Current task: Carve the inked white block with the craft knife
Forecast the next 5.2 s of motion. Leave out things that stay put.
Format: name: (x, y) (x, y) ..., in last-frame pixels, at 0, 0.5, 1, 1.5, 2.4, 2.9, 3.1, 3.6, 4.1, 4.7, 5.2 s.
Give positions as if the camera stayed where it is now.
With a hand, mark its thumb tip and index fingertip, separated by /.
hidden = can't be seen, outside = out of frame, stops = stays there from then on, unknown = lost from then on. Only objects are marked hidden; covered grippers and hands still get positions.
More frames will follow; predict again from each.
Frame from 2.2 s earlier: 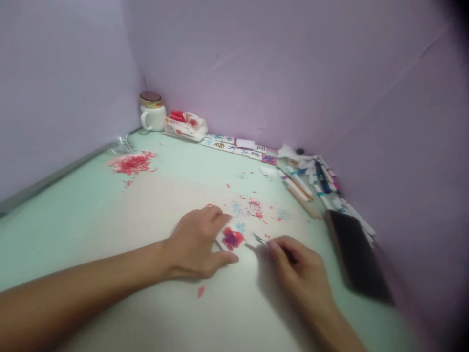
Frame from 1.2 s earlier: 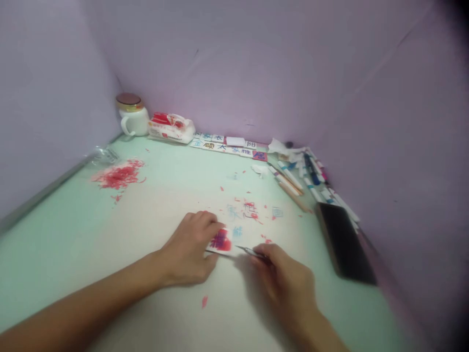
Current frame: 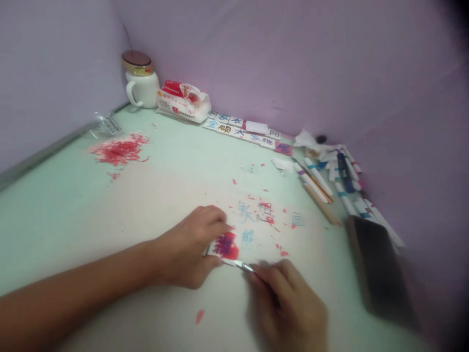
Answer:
inked white block: (224, 244) (225, 246) (225, 245) (225, 246) (227, 250) (225, 254) (228, 253) stops
silver craft knife: (256, 274) (257, 269) (255, 260) (255, 258) (269, 255) (275, 253) (273, 259) (260, 255) stops
left hand: (218, 256)/(231, 240) (218, 257)/(229, 242) (218, 257)/(231, 241) (218, 257)/(229, 244) (235, 278)/(237, 231) (226, 276)/(228, 242) (227, 270)/(233, 243) (224, 266)/(229, 242) (224, 266)/(227, 248) stops
right hand: (259, 276)/(255, 273) (260, 269)/(253, 268) (258, 258)/(255, 260) (261, 257)/(256, 257) (274, 258)/(266, 260) (279, 257)/(271, 256) (276, 261)/(265, 255) (272, 262)/(257, 254) (267, 257)/(256, 258) stops

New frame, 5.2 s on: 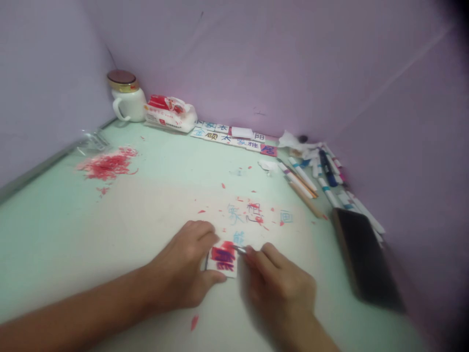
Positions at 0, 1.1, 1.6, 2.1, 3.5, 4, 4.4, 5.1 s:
silver craft knife: (248, 253) (250, 249) (250, 246) (249, 247) (246, 251) (243, 249) (243, 248) (265, 238)
right hand: (257, 256)/(247, 257) (257, 248)/(246, 247) (257, 244)/(247, 245) (255, 245)/(245, 246) (250, 251)/(243, 252) (255, 250)/(246, 261) (251, 247)/(246, 260) (261, 238)/(258, 242)

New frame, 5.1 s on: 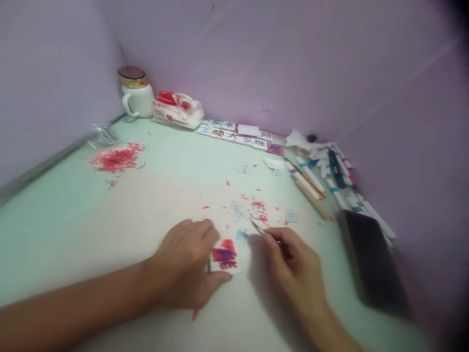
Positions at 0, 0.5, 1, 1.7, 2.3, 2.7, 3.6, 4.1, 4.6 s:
inked white block: (224, 256) (229, 254) (224, 276) (226, 274) (229, 274) (232, 271) (226, 278) (230, 275) (220, 270)
silver craft knife: (268, 236) (271, 267) (261, 281) (264, 282) (268, 285) (272, 284) (270, 293) (276, 293) (275, 284)
left hand: (224, 269)/(213, 252) (231, 265)/(221, 241) (231, 262)/(218, 259) (224, 250)/(216, 258) (224, 250)/(215, 254) (217, 239)/(221, 233) (223, 248)/(215, 256) (216, 240)/(217, 246) (221, 245)/(220, 255)
right hand: (264, 235)/(261, 239) (237, 263)/(241, 268) (234, 280)/(244, 283) (236, 278)/(248, 280) (239, 279)/(252, 282) (242, 278)/(253, 280) (237, 288)/(247, 287) (242, 286)/(252, 285) (248, 269)/(246, 264)

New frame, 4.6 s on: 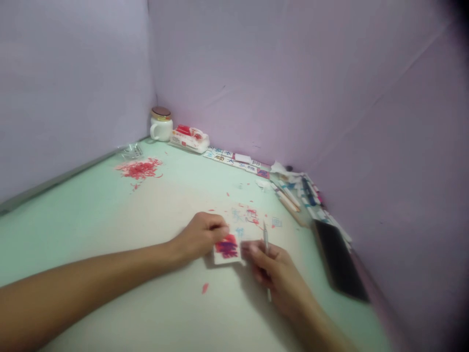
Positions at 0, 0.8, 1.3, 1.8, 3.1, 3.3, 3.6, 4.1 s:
inked white block: (227, 248) (226, 218) (232, 225) (300, 227) (284, 231) (297, 228) (372, 223) (280, 247)
silver craft knife: (267, 257) (271, 234) (273, 243) (310, 249) (299, 243) (307, 247) (371, 248) (289, 256)
small white tissue wad: (264, 184) (264, 184) (264, 184) (264, 184) (267, 179) (273, 184) (284, 194) (245, 203)
left hand: (229, 229)/(226, 239) (224, 228)/(228, 210) (231, 244)/(241, 228) outside (269, 185)/(267, 179) unknown
right hand: (248, 243)/(245, 250) (270, 231)/(262, 236) (262, 237)/(254, 243) (299, 217)/(298, 228) (294, 219)/(274, 235) (305, 217)/(289, 235) (383, 216)/(361, 228) (282, 247)/(281, 257)

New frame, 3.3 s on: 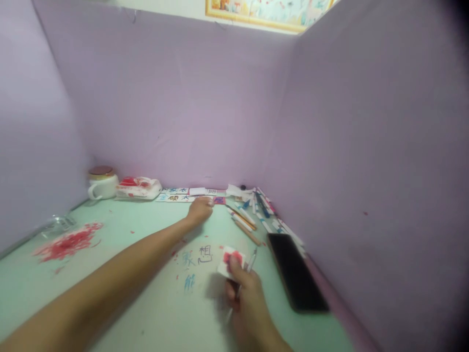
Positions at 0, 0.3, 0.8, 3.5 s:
inked white block: (232, 263) (280, 238) (226, 289) (301, 256)
silver craft knife: (243, 283) (285, 264) (236, 297) (322, 281)
small white tissue wad: (225, 213) (233, 221) (197, 245) hidden
right hand: (232, 250)/(231, 272) (279, 231)/(280, 242) (227, 290)/(231, 301) (292, 270)/(295, 257)

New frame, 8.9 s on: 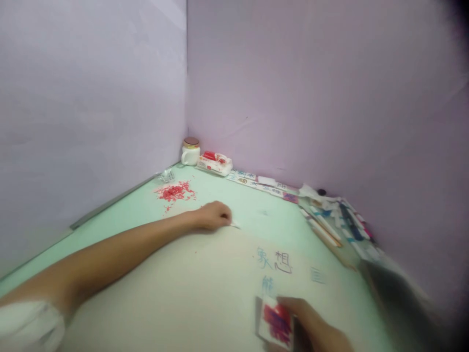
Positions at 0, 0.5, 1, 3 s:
small white tissue wad: (234, 224) (207, 204) (180, 189) (179, 166)
left hand: (225, 214)/(223, 208) (201, 204)/(202, 207) (183, 193)/(180, 195) (180, 168)/(183, 167)

